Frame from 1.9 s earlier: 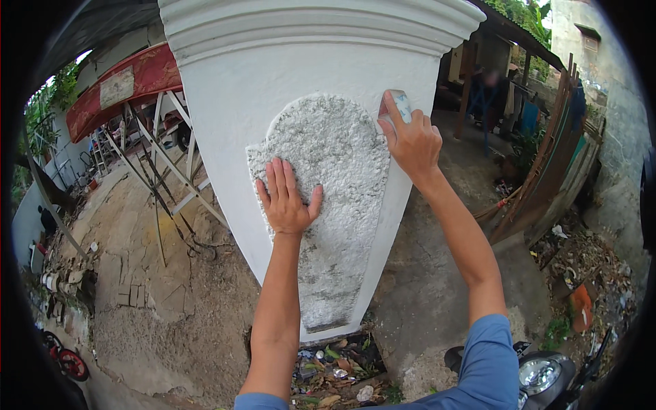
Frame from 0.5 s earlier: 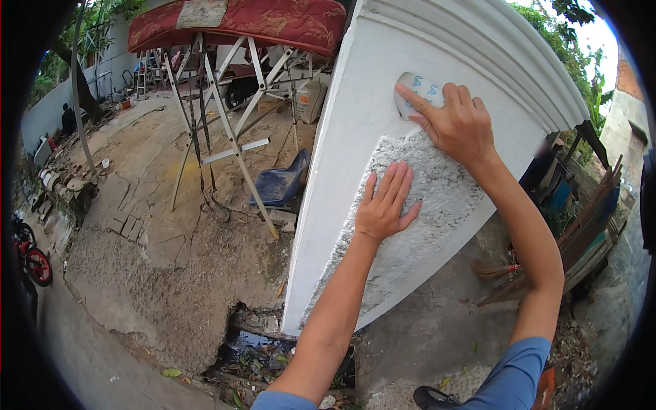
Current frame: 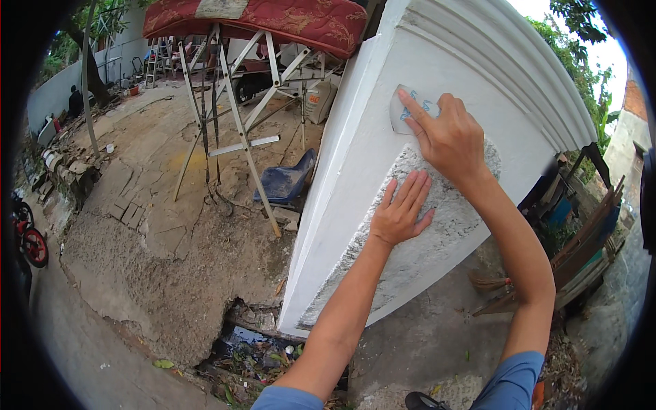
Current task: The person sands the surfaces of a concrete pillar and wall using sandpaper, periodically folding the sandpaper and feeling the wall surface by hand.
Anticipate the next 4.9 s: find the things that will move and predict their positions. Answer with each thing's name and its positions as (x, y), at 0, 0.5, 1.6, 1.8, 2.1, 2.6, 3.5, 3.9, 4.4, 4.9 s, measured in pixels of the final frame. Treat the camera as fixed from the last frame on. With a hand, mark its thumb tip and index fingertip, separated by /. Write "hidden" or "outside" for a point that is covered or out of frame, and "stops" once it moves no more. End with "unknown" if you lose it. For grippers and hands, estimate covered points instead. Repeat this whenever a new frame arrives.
folded piece of sandpaper: (410, 110) (469, 331) outside outside hidden hidden hidden (58, 323) (74, 318) (63, 279)
left hand: (430, 210)/(426, 180) (431, 218)/(427, 178) outside outside outside unknown
right hand: (414, 122)/(403, 91) (476, 332)/(492, 316) outside outside unknown

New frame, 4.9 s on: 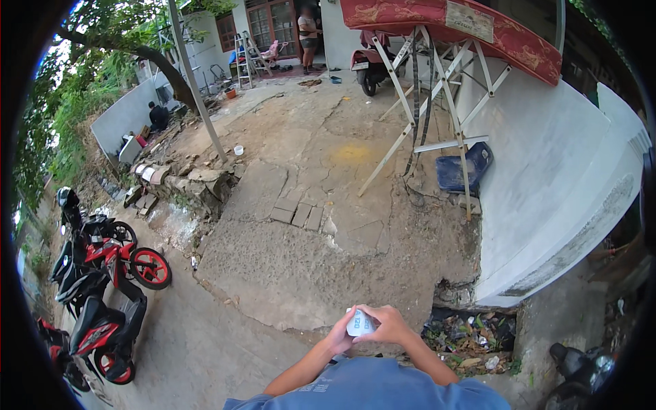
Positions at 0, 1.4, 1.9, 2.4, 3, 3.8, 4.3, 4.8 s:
folded piece of sandpaper: (360, 324) (417, 249) (426, 233) (431, 202) (455, 209) (547, 169) (550, 158) (550, 160)
left hand: (352, 308)/(369, 312) (419, 249)/(413, 238) (426, 232)/(421, 235) (436, 199)/(428, 203) (450, 209)/(446, 214) (544, 172)/(547, 164) (553, 162)/(551, 156) (551, 164)/(549, 161)
right hand: (357, 342)/(359, 307) (414, 258)/(413, 244) (424, 237)/(424, 231) (429, 212)/(431, 208) (459, 205)/(463, 200) (580, 187)/(582, 191) stops

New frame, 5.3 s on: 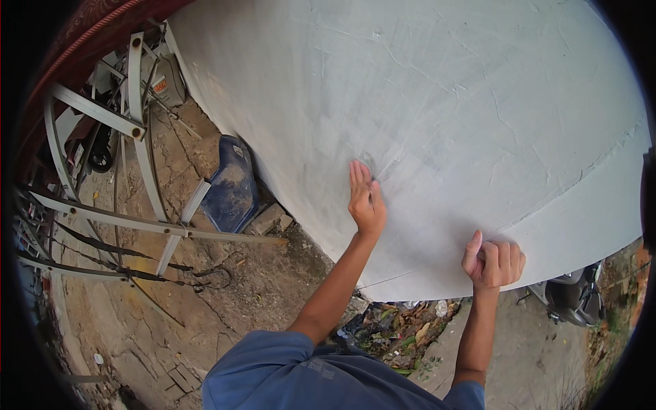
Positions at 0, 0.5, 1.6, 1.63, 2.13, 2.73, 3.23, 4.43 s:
folded piece of sandpaper: (365, 168) (359, 160) (252, 242) (251, 243) (227, 236) (296, 120) (277, 58) (279, 66)
left hand: (373, 182)/(363, 167) (365, 172)/(356, 159) (247, 245)/(253, 247) (246, 245)/(251, 246) (225, 239)/(228, 238) (298, 134)/(294, 123) (284, 70)/(275, 61) (283, 79)/(274, 69)
right hand: (483, 231)/(484, 249) (485, 225)/(485, 250) (486, 214)/(483, 236) (484, 214)/(481, 233) (399, 85)/(404, 105) (370, 81)/(380, 96) (357, 84)/(370, 97) (350, 88)/(365, 99)

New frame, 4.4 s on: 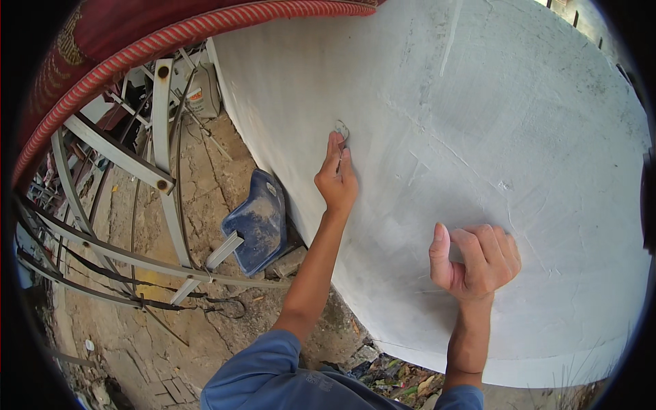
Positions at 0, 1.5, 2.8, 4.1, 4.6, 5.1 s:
folded piece of sandpaper: (340, 133) (335, 131) (365, 244) (328, 335) (304, 340) (278, 350)
left hand: (344, 151)/(334, 136) (342, 149)/(330, 138) (363, 256)/(360, 241) (325, 331)/(323, 326) (299, 344)/(301, 339) (266, 331)/(293, 344)
right hand: (444, 224)/(457, 243) (448, 233)/(455, 248) (450, 230)/(454, 245) (468, 225)/(467, 230) (302, 341)/(304, 332) (279, 341)/(276, 338)

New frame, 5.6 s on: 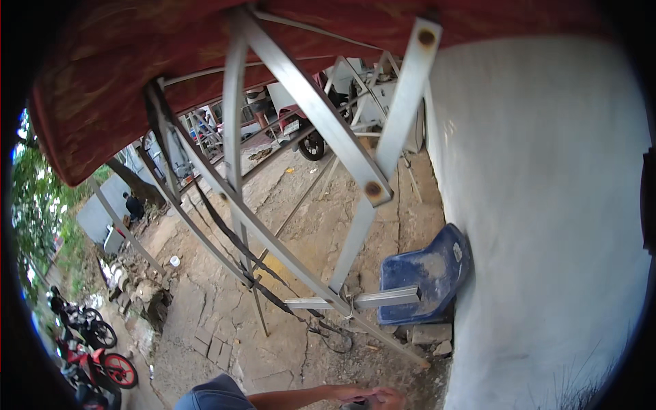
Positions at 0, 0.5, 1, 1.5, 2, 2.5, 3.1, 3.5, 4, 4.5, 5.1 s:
folded piece of sandpaper: (358, 403) (397, 395) (417, 367) (417, 366) (429, 372) (455, 351) (502, 350) (515, 343) (469, 301) (464, 279) (462, 314)
left hand: (379, 387)/(361, 405) (398, 406)/(382, 402) (416, 377)/(408, 376) (412, 374)/(413, 365) (431, 380)/(429, 373) (458, 353)/(460, 349) (500, 356)/(502, 346) (508, 352)/(513, 342) (472, 302)/(471, 302) (465, 277)/(467, 283) (464, 314)/(464, 319)
right hand: (372, 396)/(374, 392) (401, 395)/(398, 389) (421, 369)/(420, 362) (419, 365)/(419, 361) (457, 387)/(458, 387) (485, 404)/(487, 404) (481, 402)/(482, 404) (481, 403)/(482, 404) (485, 405)/(484, 406) (480, 408)/(479, 409) outside/(481, 409)

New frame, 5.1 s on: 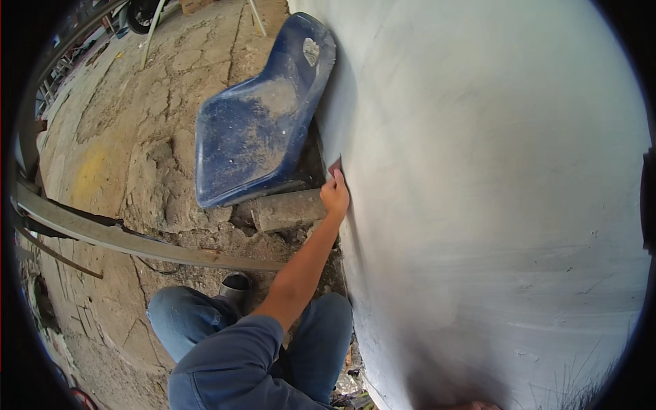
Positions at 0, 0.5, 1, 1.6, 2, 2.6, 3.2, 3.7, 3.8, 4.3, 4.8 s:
folded piece of sandpaper: (335, 168) (349, 228) (414, 262) (450, 366) (431, 372) (440, 385) (432, 387) (422, 389) (423, 385) (422, 368) (423, 367)
left hand: (338, 167)/(341, 177) (350, 230)/(349, 245) (413, 270)/(396, 268) (451, 363)/(441, 352) (438, 359)/(451, 341) (460, 368)/(446, 358) (452, 387)/(460, 366) (448, 386)/(439, 358) (444, 389)/(432, 356) (426, 389)/(421, 345) (420, 387)/(419, 340)
right hand: outside (486, 395)/(483, 395) (484, 390)/(476, 389) (460, 384)/(481, 372) (454, 382)/(456, 394) (437, 379)/(449, 396) (428, 389)/(442, 399) (431, 387)/(427, 400) (432, 375)/(428, 383) (428, 382)/(428, 361) (417, 380)/(431, 356)

